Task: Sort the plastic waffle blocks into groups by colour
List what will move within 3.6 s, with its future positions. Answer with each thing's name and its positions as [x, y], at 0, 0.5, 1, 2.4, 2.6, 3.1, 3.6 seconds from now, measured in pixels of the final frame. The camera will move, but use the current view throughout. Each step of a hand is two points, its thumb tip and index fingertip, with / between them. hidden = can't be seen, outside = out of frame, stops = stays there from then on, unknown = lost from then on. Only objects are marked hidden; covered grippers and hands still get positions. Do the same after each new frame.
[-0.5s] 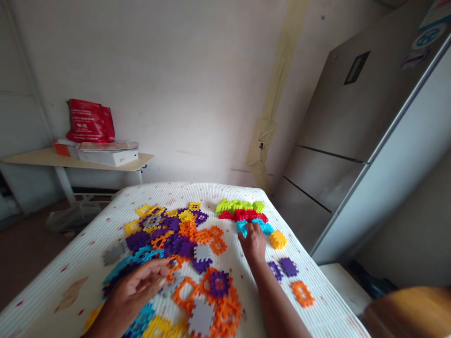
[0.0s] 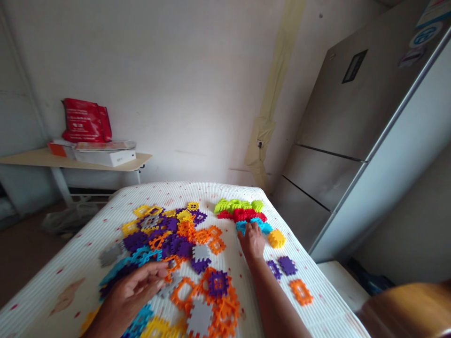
left hand: [162, 278]/[165, 268] [162, 278]/[165, 270] [163, 278]/[165, 272] [160, 278]/[162, 269] [142, 272]/[144, 264] [140, 273]/[149, 264] [146, 268]/[148, 263]
right hand: [244, 231]/[246, 229] [231, 240]/[228, 241] [233, 236]/[231, 237] [245, 241]/[242, 241] [244, 242]/[242, 242] [223, 245]/[222, 251] [224, 245]/[222, 250]

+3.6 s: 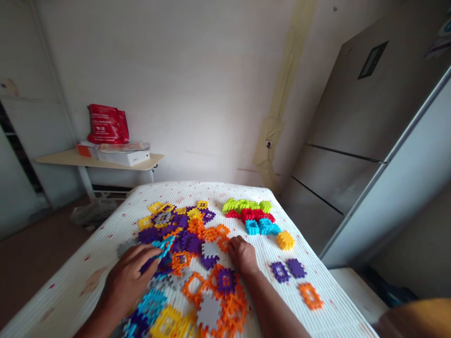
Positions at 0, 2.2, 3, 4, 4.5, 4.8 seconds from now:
light blue open-frame waffle block: [164, 247] [250, 224] stops
light blue four-pane waffle block: hidden [154, 250] [154, 250] [164, 257] [164, 258] [167, 265]
left hand: [160, 260]/[161, 256] [123, 256]/[123, 253] [150, 263]/[156, 248] [156, 265]/[160, 261] [156, 262]/[158, 250] [161, 262]/[162, 248]
right hand: [231, 244]/[230, 248] [252, 228]/[253, 229] [238, 231]/[235, 230] [222, 244]/[222, 249] [212, 250]/[209, 245] [173, 289]/[176, 257]

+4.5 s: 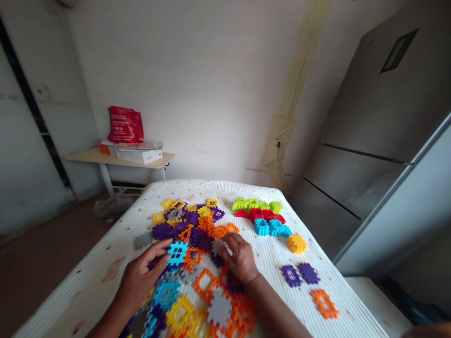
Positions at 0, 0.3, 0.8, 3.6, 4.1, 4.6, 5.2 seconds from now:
light blue four-pane waffle block: [177, 253] [179, 259] [185, 264] [277, 225] stops
left hand: [169, 255]/[171, 244] [174, 256]/[174, 242] [179, 259]/[179, 243] unknown
right hand: [222, 247]/[219, 242] [185, 282]/[188, 252] [186, 282]/[188, 256] [272, 230]/[275, 234] [271, 231]/[275, 233] [275, 233]/[271, 234] [228, 249]/[226, 256]

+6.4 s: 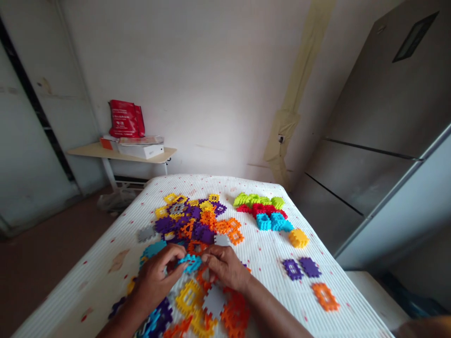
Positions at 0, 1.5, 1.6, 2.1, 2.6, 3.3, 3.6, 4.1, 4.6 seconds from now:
light blue four-pane waffle block: [189, 263] [278, 219] [278, 218] [277, 218] [277, 218] hidden hidden hidden hidden
light blue waffle block: hidden hidden hidden hidden hidden [177, 249] [177, 249] [179, 253] [182, 258]
left hand: [183, 261]/[182, 262] [180, 256]/[181, 242] [180, 256]/[181, 243] [179, 256]/[182, 243] [180, 256]/[182, 244] [154, 245]/[158, 243] [162, 249]/[167, 249] [174, 258]/[185, 247] [170, 247]/[174, 236]
right hand: [203, 257]/[200, 267] [281, 216]/[282, 214] [281, 217]/[282, 217] [280, 220]/[281, 220] [280, 220]/[280, 220] [264, 216]/[261, 216] [252, 222]/[247, 222] [247, 226]/[243, 228] [247, 227]/[242, 228]

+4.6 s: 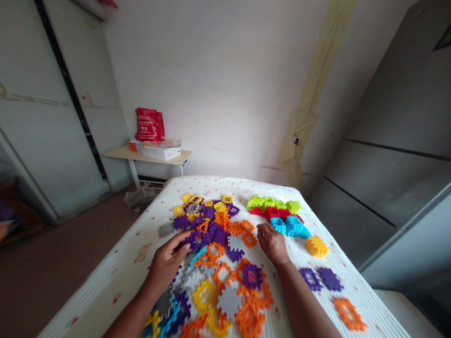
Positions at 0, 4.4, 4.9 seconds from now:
light blue waffle block: [198, 255] [305, 231] [304, 231]
right hand: [261, 230]/[256, 231] [307, 227]/[309, 227] [305, 225]/[309, 225]

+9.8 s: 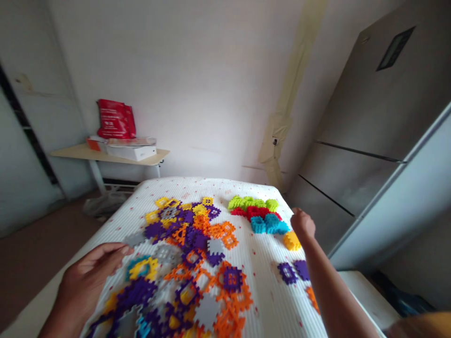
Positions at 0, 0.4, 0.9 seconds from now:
left hand: [131, 247]/[127, 248] [131, 271]/[136, 260] [136, 270]/[137, 264]
right hand: [296, 210]/[289, 210] [256, 225]/[250, 222] [235, 250]/[228, 250]

